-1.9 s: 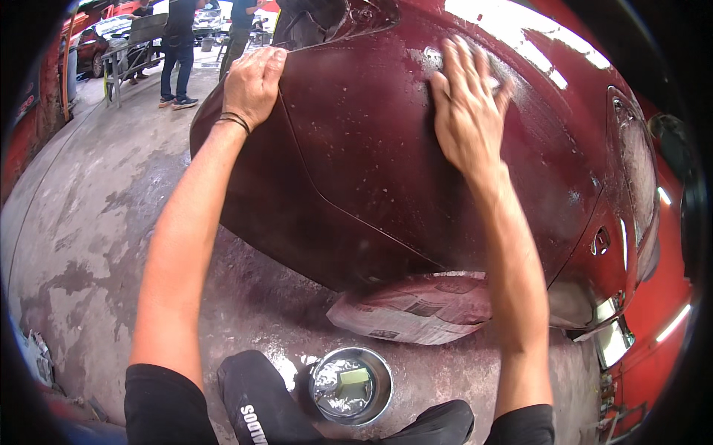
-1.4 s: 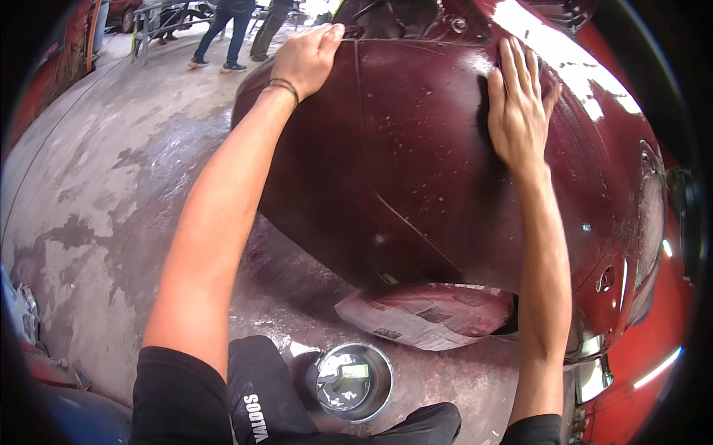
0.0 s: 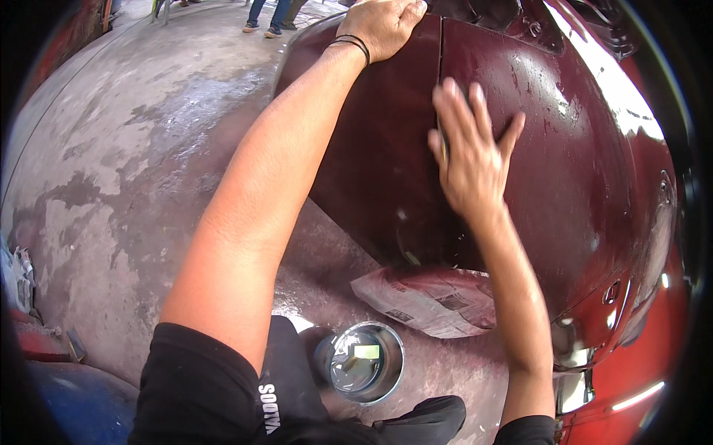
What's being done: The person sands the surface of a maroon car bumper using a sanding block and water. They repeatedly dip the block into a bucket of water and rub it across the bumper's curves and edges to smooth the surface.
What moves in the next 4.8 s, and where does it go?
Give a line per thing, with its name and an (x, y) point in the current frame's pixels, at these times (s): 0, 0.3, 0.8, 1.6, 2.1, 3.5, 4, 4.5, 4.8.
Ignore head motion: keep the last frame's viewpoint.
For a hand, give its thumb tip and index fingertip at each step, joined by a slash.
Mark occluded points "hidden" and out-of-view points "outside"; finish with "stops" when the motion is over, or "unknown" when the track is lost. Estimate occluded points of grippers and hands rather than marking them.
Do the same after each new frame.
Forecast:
dark gray sandpaper sanding block: (450, 127) (544, 116) (572, 120) (628, 235) (627, 238) (573, 265) (544, 300) (510, 325) (519, 316)
left hand: (423, 3)/(414, 7) (419, 3)/(408, 3) (412, 6)/(400, 2) outside outside outside outside outside outside
right hand: (437, 136)/(440, 95) (523, 116)/(539, 82) (559, 128)/(575, 101) (621, 208)/(630, 203) (621, 225)/(635, 217) (562, 263)/(581, 262) (534, 297)/(550, 294) (518, 327)/(522, 328) (522, 332)/(515, 328)

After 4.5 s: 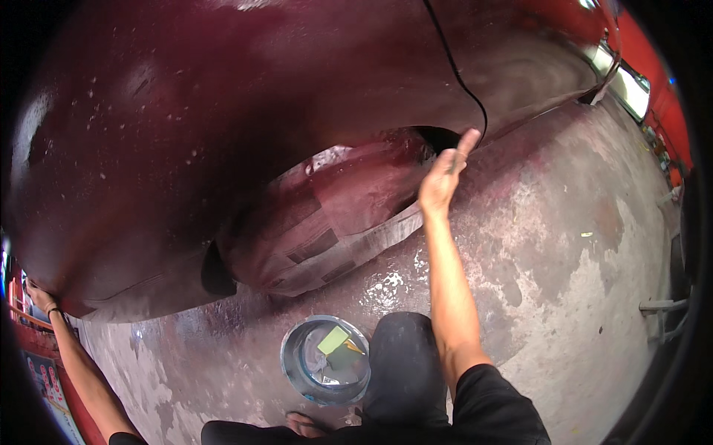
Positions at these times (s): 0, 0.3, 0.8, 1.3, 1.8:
dark gray sandpaper sanding block: (455, 154) (419, 155) (253, 175) (155, 259) (96, 286)
left hand: (27, 271)/(25, 262) (29, 267)/(27, 258) (31, 261)/(27, 242) (33, 259)/(33, 243) (28, 269)/(34, 259)
right hand: (463, 149)/(482, 134) (487, 140)/(482, 136) (231, 209)/(265, 119) (165, 274)/(144, 238) (106, 290)/(83, 269)

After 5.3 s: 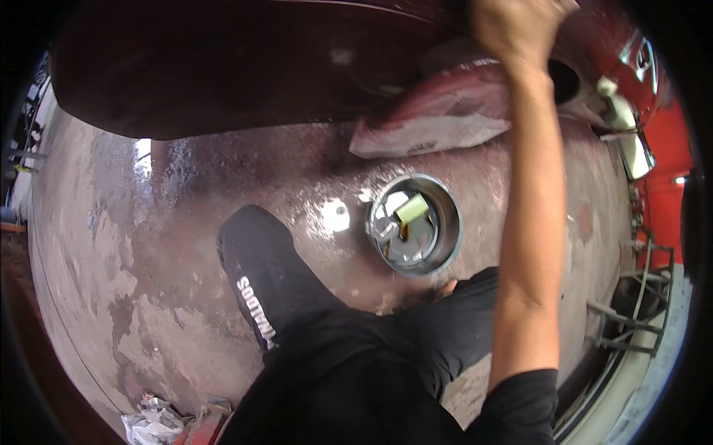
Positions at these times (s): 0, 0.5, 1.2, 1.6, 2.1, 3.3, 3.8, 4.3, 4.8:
dark gray sandpaper sanding block: hidden outside outside outside hidden hidden hidden hidden (570, 27)

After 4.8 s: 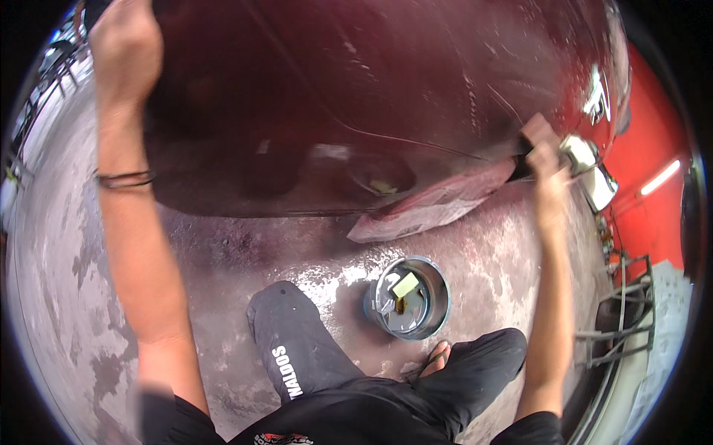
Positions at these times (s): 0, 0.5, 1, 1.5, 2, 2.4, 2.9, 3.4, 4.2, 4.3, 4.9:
dark gray sandpaper sanding block: (536, 131) (497, 232) (452, 305) hidden hidden hidden hidden hidden hidden hidden hidden
left hand: (152, 1)/outside (89, 42)/(103, 17) (223, 98)/(158, 82) unknown
right hand: (544, 144)/(531, 133) (390, 323)/(394, 316) (455, 290)/(446, 296) unknown

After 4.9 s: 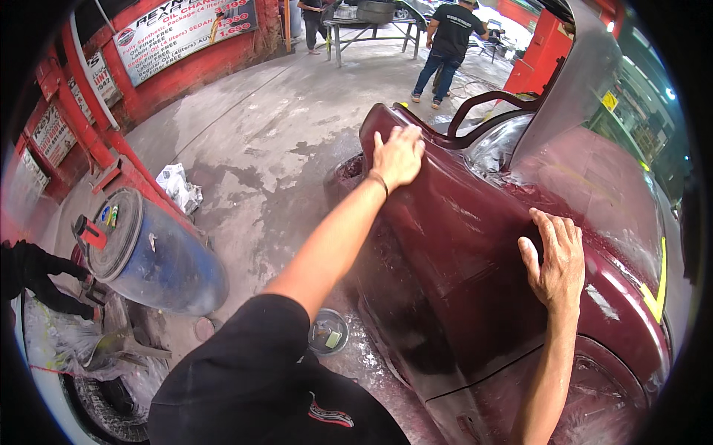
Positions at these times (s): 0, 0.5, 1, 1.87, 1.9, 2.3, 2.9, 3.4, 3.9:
dark gray sandpaper sanding block: (402, 142) (376, 120) (380, 112) (379, 147) (376, 137) (374, 131) (370, 128) (371, 124) (366, 129)
left hand: (426, 148)/(422, 135) (396, 126)/(389, 111) (398, 122)/(399, 106) (395, 156)/(391, 133) (391, 143)/(387, 125) (383, 132)/(381, 121) (375, 127)/(378, 122) (377, 125)/(382, 117) (371, 132)/(381, 117)
right hand: (525, 240)/(538, 211) (529, 219)/(541, 197) (555, 237)/(562, 223) (552, 232)/(560, 222) (548, 227)/(556, 215) (468, 197)/(470, 180) (475, 202)/(493, 198) stops

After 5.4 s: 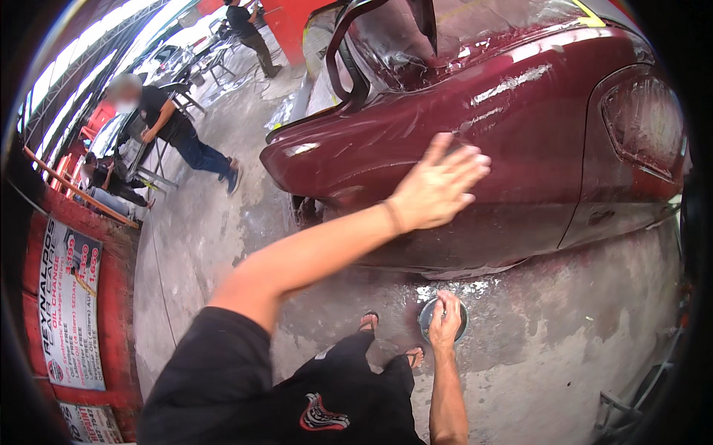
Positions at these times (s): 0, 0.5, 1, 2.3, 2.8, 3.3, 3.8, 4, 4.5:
dark gray sandpaper sanding block: (457, 162) (397, 187) (459, 177) (488, 169) (486, 170) (525, 245) (438, 325) (434, 328) hidden
left hand: (463, 197)/(477, 166) (393, 221)/(423, 201) (459, 210)/(485, 190) (491, 204)/(511, 178) (482, 204)/(504, 183) (517, 264)/(535, 255) (437, 318)/(438, 309) (431, 324)/(443, 310) (423, 337)/(425, 331)
right hand: (441, 302)/(439, 293) (459, 376)/(462, 369) (407, 424)/(409, 423) (485, 407)/(486, 395) (477, 414)/(477, 400) (447, 393)/(449, 388) (438, 323)/(438, 328) (439, 326)/(439, 330) (436, 338)/(433, 338)

